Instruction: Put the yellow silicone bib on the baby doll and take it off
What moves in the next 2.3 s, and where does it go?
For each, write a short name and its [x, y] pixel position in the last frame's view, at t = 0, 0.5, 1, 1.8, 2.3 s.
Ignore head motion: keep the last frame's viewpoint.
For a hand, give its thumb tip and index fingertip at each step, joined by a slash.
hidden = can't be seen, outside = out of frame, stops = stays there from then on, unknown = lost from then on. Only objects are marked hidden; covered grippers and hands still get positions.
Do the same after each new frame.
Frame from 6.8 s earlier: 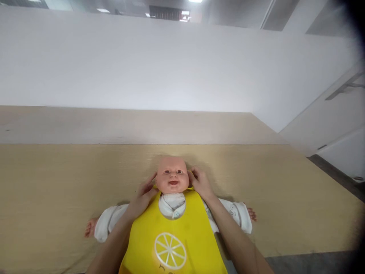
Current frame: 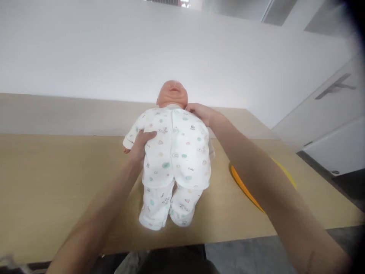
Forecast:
baby doll in white pajamas: [173, 152] [170, 141] [170, 147] [172, 154] [172, 157]
left hand: [155, 134]/[158, 127] [157, 124]/[161, 124] [159, 128]/[161, 128] [162, 135]/[163, 133] [163, 139]/[162, 137]
right hand: [186, 116]/[194, 113] [181, 113]/[187, 110] unknown

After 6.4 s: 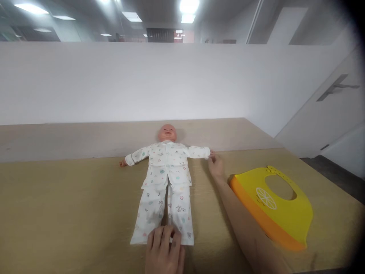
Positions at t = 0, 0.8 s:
left hand: [174, 239]/[181, 236] [170, 245]/[176, 228]
right hand: [211, 158]/[209, 158] [188, 189]/[186, 193]

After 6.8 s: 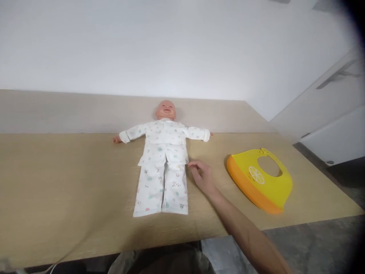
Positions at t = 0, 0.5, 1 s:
right hand: [194, 166]/[188, 167] [193, 166]/[189, 166] [204, 159]/[209, 166]

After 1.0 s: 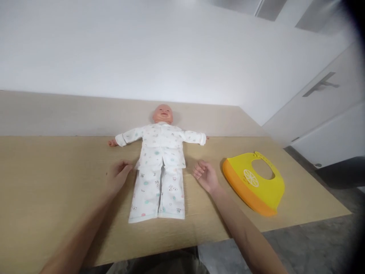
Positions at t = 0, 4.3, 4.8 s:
yellow silicone bib: [254, 181] outside hidden
left hand: [132, 164]/[132, 168] [147, 255]/[177, 240] [117, 234]/[148, 207]
right hand: [200, 162]/[205, 170] [281, 234]/[257, 210] unknown

